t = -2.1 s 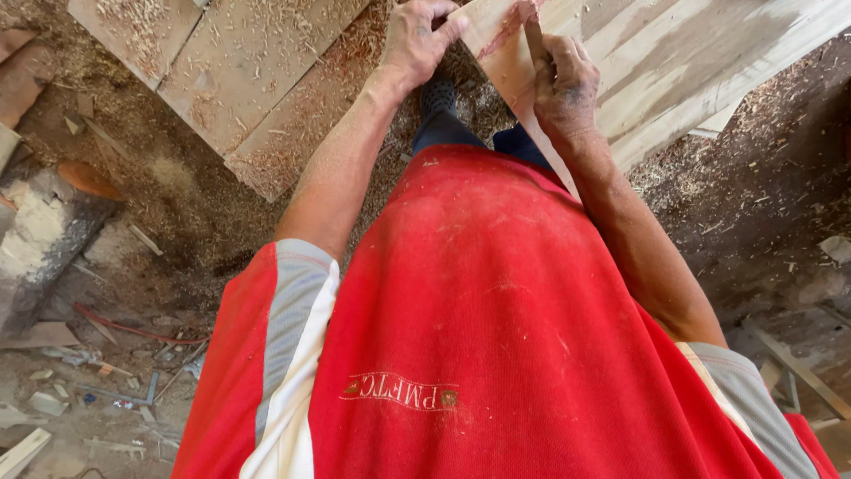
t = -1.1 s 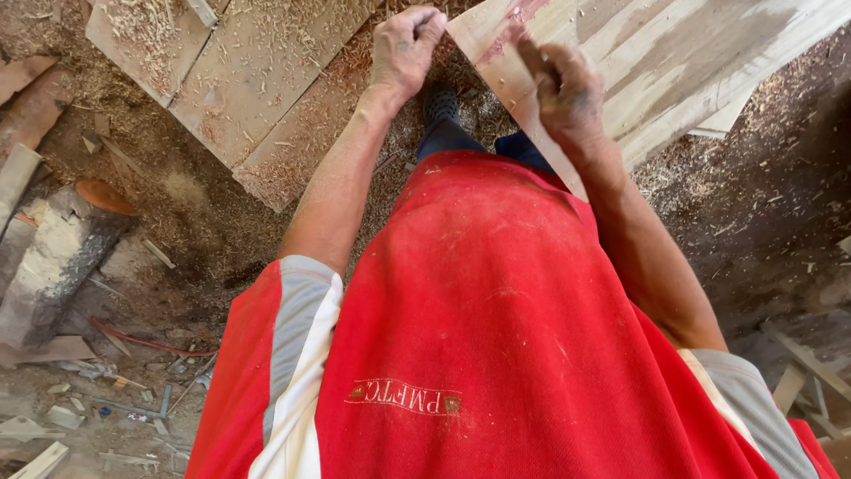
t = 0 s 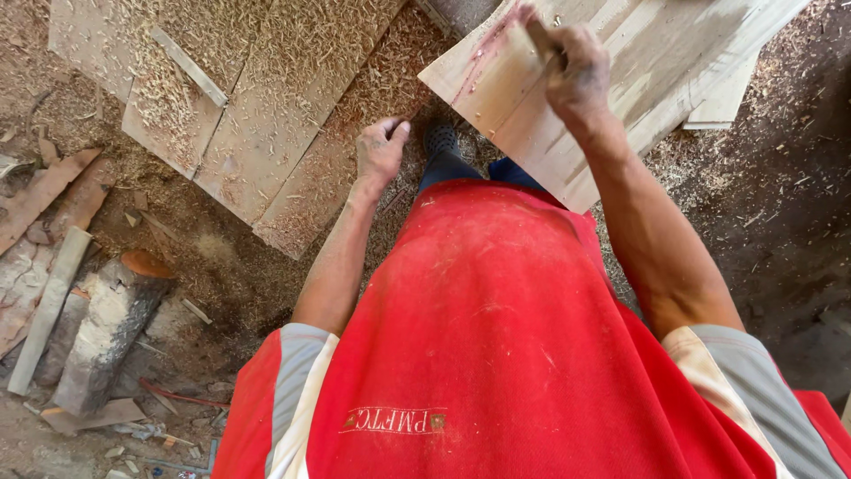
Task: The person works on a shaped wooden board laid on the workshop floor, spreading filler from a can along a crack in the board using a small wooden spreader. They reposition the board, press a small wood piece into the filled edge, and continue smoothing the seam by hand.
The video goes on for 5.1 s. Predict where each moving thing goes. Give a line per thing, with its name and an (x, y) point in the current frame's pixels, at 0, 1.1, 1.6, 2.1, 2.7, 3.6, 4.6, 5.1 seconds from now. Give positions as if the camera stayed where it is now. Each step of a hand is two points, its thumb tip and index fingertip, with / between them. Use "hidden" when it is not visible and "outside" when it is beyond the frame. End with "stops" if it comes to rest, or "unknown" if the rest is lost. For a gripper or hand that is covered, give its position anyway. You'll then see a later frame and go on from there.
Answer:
small wooden spreader stick: (543, 43) (543, 43) (524, 56) (534, 60) (523, 40) (527, 32) (516, 97) (527, 77)
left hand: (409, 116)/(407, 110) (426, 60)/(430, 82) stops
right hand: (545, 44)/(541, 36) (540, 48)/(546, 33) (527, 65)/(529, 55) (535, 67)/(538, 55) (538, 72)/(528, 43) (545, 54)/(529, 39) (507, 73)/(498, 75) (521, 49)/(514, 49)

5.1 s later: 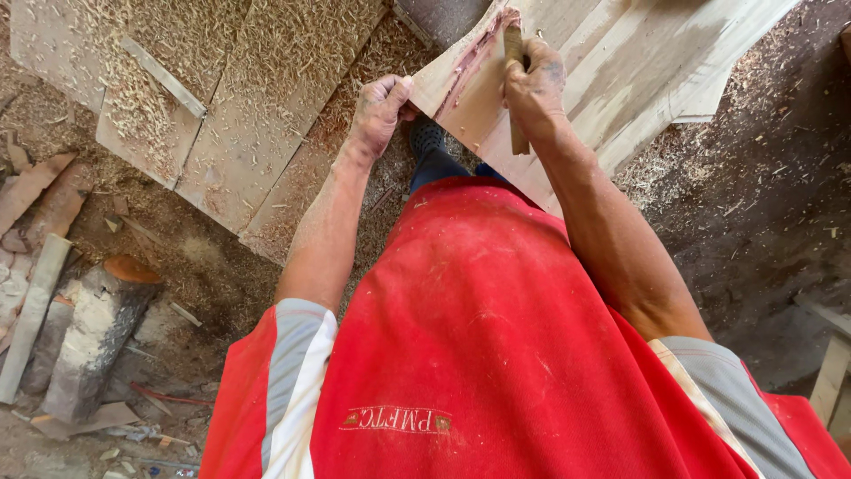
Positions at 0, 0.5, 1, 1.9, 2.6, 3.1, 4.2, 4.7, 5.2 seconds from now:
small wooden spreader stick: (515, 82) (505, 96) (515, 54) (507, 90) (512, 54) (509, 84) (511, 57) (495, 96) (520, 38)
right hand: (509, 55)/(502, 54) (501, 79)/(490, 76) (515, 60)/(517, 62) (503, 60)/(497, 64) (507, 55)/(507, 65) (504, 58)/(497, 63) (512, 62)/(513, 66) (488, 61)/(482, 70) (517, 40)/(520, 41)

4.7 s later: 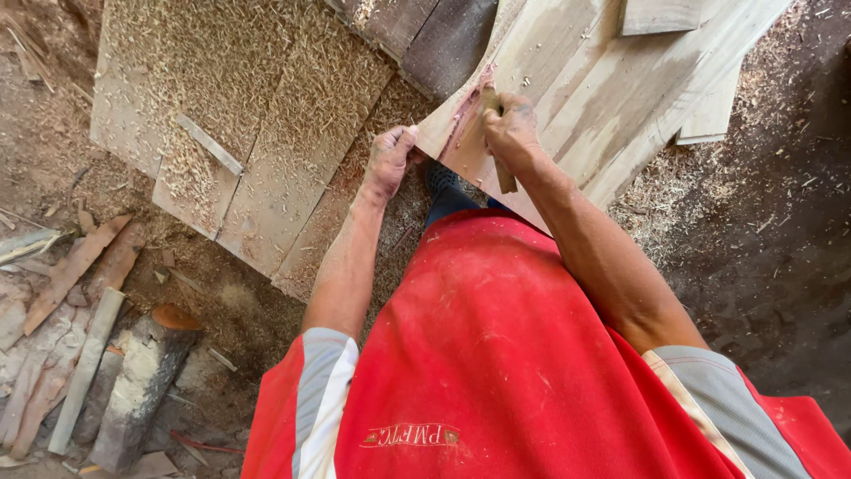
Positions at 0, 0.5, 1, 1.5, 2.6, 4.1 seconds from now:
small wooden spreader stick: (497, 136) (514, 84) (502, 89) (500, 131) (522, 118) (513, 145)
right hand: (488, 106)/(483, 114) (512, 86)/(515, 87) (507, 90)/(508, 92) (497, 96)/(490, 103) (512, 86)/(512, 94) (501, 114)/(494, 125)

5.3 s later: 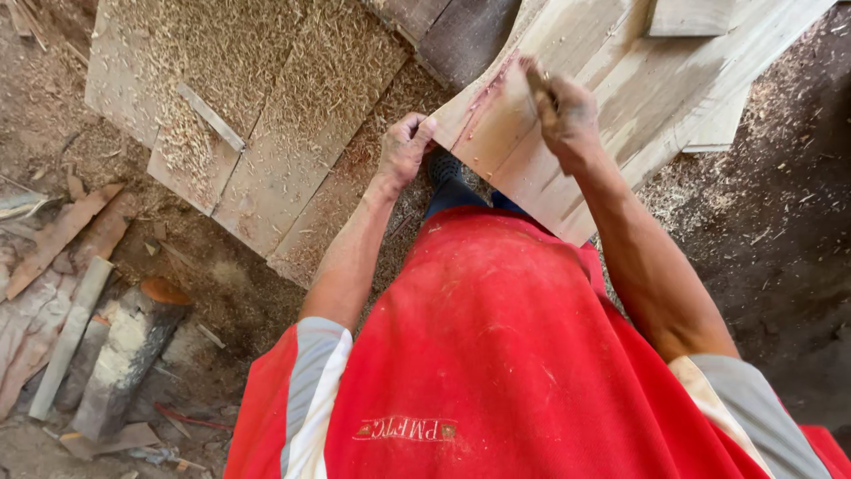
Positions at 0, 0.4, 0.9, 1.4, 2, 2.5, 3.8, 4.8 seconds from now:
small wooden spreader stick: (541, 90) (536, 87) (487, 140) (496, 121) (494, 115) (528, 152) (487, 111) (484, 120)
left hand: (438, 114)/(437, 125) (440, 116)/(437, 126) (439, 109)/(440, 114) (441, 104)/(441, 111) (454, 100)/(439, 103) (450, 108)/(432, 113) (442, 100)/(437, 102) (449, 101)/(444, 104)
right hand: (535, 94)/(535, 92) (533, 75)/(539, 74) (491, 137)/(490, 133) (499, 128)/(500, 125) (508, 130)/(504, 124) (517, 131)/(527, 141) (500, 128)/(494, 121) (497, 137)/(493, 129)

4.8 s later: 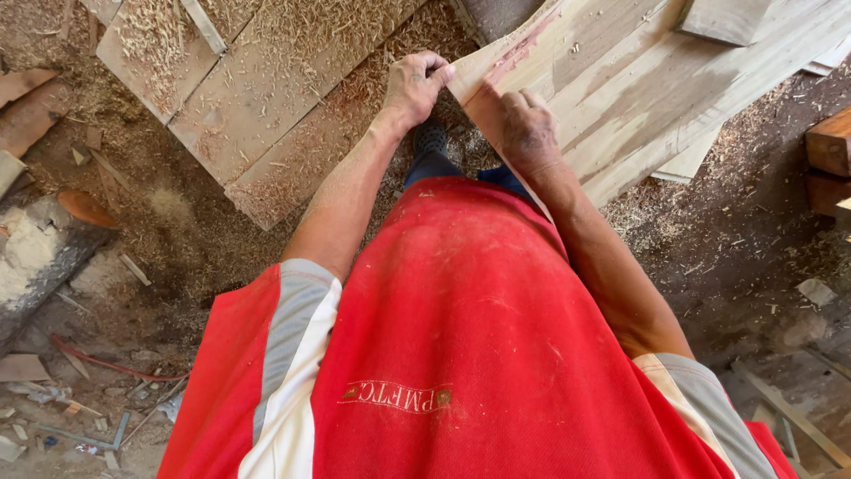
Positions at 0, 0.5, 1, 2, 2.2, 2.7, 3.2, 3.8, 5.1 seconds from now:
small wooden spreader stick: (492, 92) (468, 117) (518, 57) (532, 68) (539, 47) (518, 67) (524, 110) (550, 31) (739, 21)
short wooden plank for mixing filler: (726, 19) (726, 19) (726, 19) (726, 19) (726, 19) (726, 19) (726, 19) (726, 19) outside
left hand: (460, 63)/(453, 65) (460, 64)/(454, 63) (460, 65)/(454, 66) (460, 67)/(452, 66) (460, 68)/(453, 68) (458, 67)/(453, 67) (459, 64)/(455, 62) (460, 60)/(454, 59) (680, 18)/outside
right hand: (501, 113)/(499, 104) (500, 120)/(474, 102) (535, 77)/(521, 65) (543, 95)/(538, 78) (551, 78)/(543, 54) (533, 93)/(519, 65) (505, 116)/(497, 92) (549, 53)/(540, 31) (718, 20)/(741, 3)

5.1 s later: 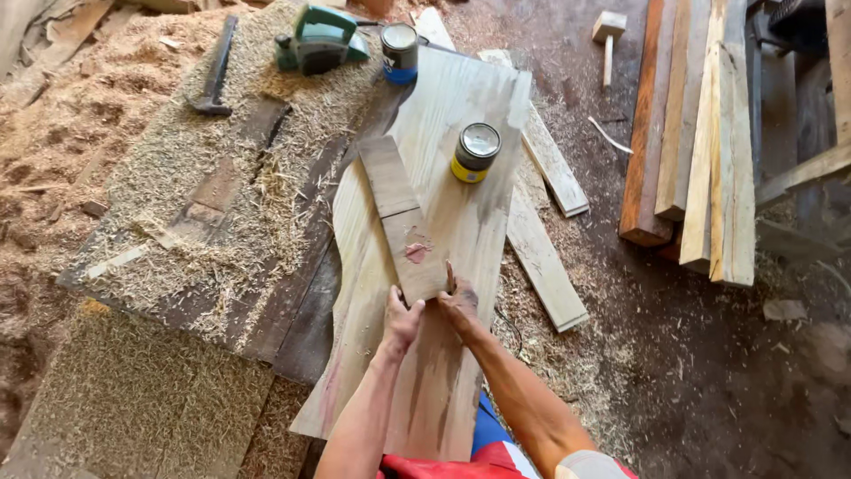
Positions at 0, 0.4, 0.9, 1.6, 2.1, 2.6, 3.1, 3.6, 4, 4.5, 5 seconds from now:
small wooden spreader stick: (451, 281) (445, 352) (415, 335) (365, 356) (349, 364) (413, 378) (528, 368) (583, 364) (565, 368) (540, 377) (492, 388)
short wooden plank for mixing filler: (402, 220) (398, 253) (350, 297) (328, 315) (326, 316) (277, 267) (258, 261) stops
yellow and black filler can: (475, 152) (475, 152) (475, 152) (475, 152) (475, 152) (475, 152) (475, 152) (484, 145) (363, 187) (204, 216) (200, 223)
left hand: (422, 298)/(398, 282) (404, 325)/(405, 309) (357, 388)/(364, 357) (331, 410)/(336, 372) (313, 408)/(323, 370) (256, 352)/(267, 335) (381, 254)/(348, 208) (497, 167)/(481, 110) (383, 202)/(348, 157) (232, 218)/(165, 184) (310, 409)/(278, 381)
right hand: (439, 288)/(445, 273) (433, 333)/(429, 310) (418, 344)/(417, 334) (366, 358)/(368, 353) (357, 369)/(357, 365) (409, 370)/(405, 362) (529, 361)/(524, 348) (588, 358)/(584, 345) (565, 360)/(564, 347) (530, 378)/(532, 360) (485, 365)/(477, 369)

